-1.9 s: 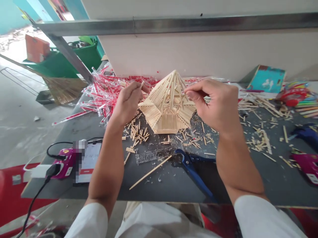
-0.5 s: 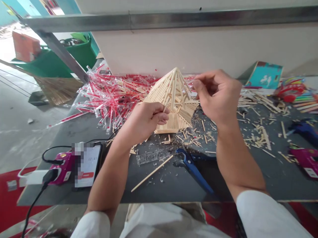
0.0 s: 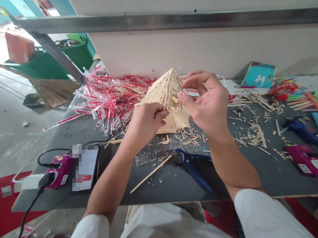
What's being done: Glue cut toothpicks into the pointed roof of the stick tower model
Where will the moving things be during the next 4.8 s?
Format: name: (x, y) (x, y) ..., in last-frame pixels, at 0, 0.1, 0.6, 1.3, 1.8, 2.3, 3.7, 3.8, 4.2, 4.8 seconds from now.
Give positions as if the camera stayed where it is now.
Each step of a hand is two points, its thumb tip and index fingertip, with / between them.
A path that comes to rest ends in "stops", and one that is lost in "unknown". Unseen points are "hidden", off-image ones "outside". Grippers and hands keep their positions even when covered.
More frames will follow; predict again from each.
short wooden stick: (165, 106) (165, 106) (167, 103) stops
right hand: (180, 93)/(183, 83) (179, 94)/(181, 85) (184, 88)/(185, 80) (175, 90)/(189, 63) (166, 94)/(206, 49) (167, 92)/(189, 60) (167, 89)/(177, 75) (167, 90)/(177, 75) (166, 89)/(175, 74) (167, 89)/(176, 77)

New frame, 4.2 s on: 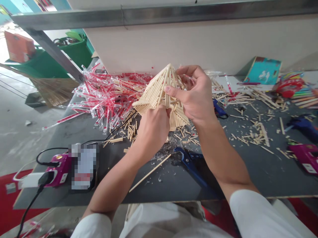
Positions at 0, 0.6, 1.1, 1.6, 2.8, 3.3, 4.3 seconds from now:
short wooden stick: (167, 99) (167, 100) (167, 100) (167, 99) (176, 135) (177, 141) (177, 145)
left hand: (167, 110)/(165, 118) (167, 111)/(165, 115) (167, 112)/(166, 118) (167, 110)/(166, 117) (165, 148)/(163, 153) (167, 150)/(167, 150) (169, 147)/(170, 153)
right hand: (164, 86)/(174, 71) (165, 86)/(175, 73) (165, 85)/(175, 75) (165, 84)/(173, 73) (177, 139)/(177, 125) (176, 145)/(174, 143) (179, 147)/(177, 145)

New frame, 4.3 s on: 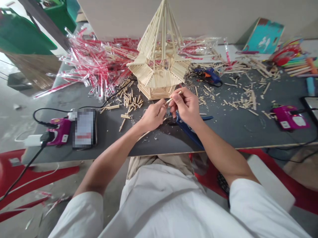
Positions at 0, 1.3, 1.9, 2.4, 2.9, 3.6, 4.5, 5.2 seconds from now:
short wooden stick: (171, 99) (171, 98) (168, 101) (166, 117) (162, 100) (167, 100) (166, 103) (165, 104)
blue-handled cutters: (188, 128) (188, 128) (188, 128) (188, 128) (188, 128) (186, 126) (178, 117) (176, 117)
left hand: (165, 105)/(166, 111) (164, 106)/(165, 110) (161, 97)/(165, 104) (168, 108)/(171, 104) (156, 95)/(154, 96) (160, 104)/(165, 104) (163, 108)/(167, 108) (159, 110)/(166, 107)
right hand: (174, 95)/(172, 99) (172, 95)/(171, 98) (176, 91)/(173, 97) (164, 108)/(165, 114) (171, 104)/(171, 103) (187, 137)/(191, 114) (181, 120)/(182, 130) (179, 121)/(179, 129)

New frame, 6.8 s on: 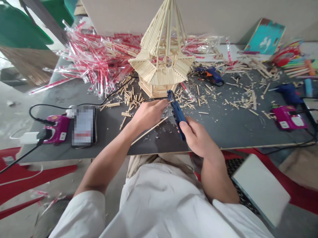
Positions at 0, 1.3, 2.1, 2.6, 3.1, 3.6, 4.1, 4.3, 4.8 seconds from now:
short wooden stick: (167, 102) (168, 103) (167, 102) (165, 97) (167, 71) (171, 23) (161, 36) (167, 25) (171, 33)
blue-handled cutters: (178, 116) (178, 116) (176, 111) (183, 115) (184, 123) stops
left hand: (159, 109)/(169, 105) (160, 110)/(168, 106) (161, 108)/(167, 107) (160, 102)/(164, 100) (157, 79)/(163, 76) (168, 43)/(169, 24) (162, 45)/(158, 28) (163, 46)/(164, 10) (168, 54)/(177, 14)
right hand: (181, 121)/(180, 129) (180, 120)/(179, 129) (179, 120)/(176, 128) (186, 123)/(190, 127) (183, 129)/(190, 114) (175, 60)/outside (161, 62)/(155, 19) (164, 53)/(166, 1) (170, 52)/(171, 17)

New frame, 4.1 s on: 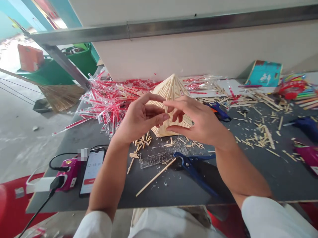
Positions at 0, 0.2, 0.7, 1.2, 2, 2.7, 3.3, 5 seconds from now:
short wooden stick: (166, 111) (171, 108) (175, 111) (178, 115) (183, 110) (136, 88) (135, 102) (137, 102)
blue hot glue gun: (219, 111) (219, 111) (219, 111) (219, 111) (219, 111) (219, 111) (219, 111) (235, 82)
stick tower model with pointed roof: (170, 107) (170, 107) (170, 107) (170, 107) (170, 107) (170, 107) (169, 106) (163, 107)
left hand: (167, 117)/(164, 103) (168, 120)/(168, 96) (173, 124)/(179, 99) (181, 129)/(186, 109) (187, 125)/(192, 99) (148, 98)/(131, 73) (148, 104)/(141, 102) (146, 113)/(136, 93)
right hand: (167, 130)/(161, 105) (169, 127)/(169, 95) (175, 128)/(174, 99) (179, 119)/(172, 102) (182, 108)/(183, 104) (198, 106)/(199, 99) (186, 121)/(190, 119) (227, 91)/(234, 89)

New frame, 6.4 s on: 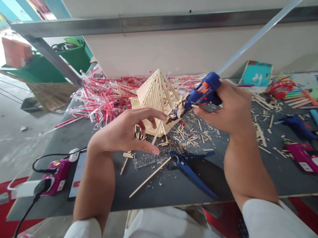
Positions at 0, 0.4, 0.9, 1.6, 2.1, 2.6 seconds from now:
short wooden stick: (157, 133) (156, 135) (153, 135) (152, 135) (151, 134) (114, 114)
blue hot glue gun: (200, 95) (202, 95) (200, 97) (197, 100) (196, 99) (210, 87)
left hand: (159, 152)/(166, 121) (155, 154)/(166, 124) (152, 156)/(165, 125) (153, 155)/(168, 125) (154, 153)/(165, 122) (125, 123)/(116, 104)
right hand: (196, 105)/(197, 88) (195, 105)/(200, 91) (195, 106)/(201, 93) (193, 107)/(198, 93) (192, 107)/(197, 92) (200, 102)/(207, 86)

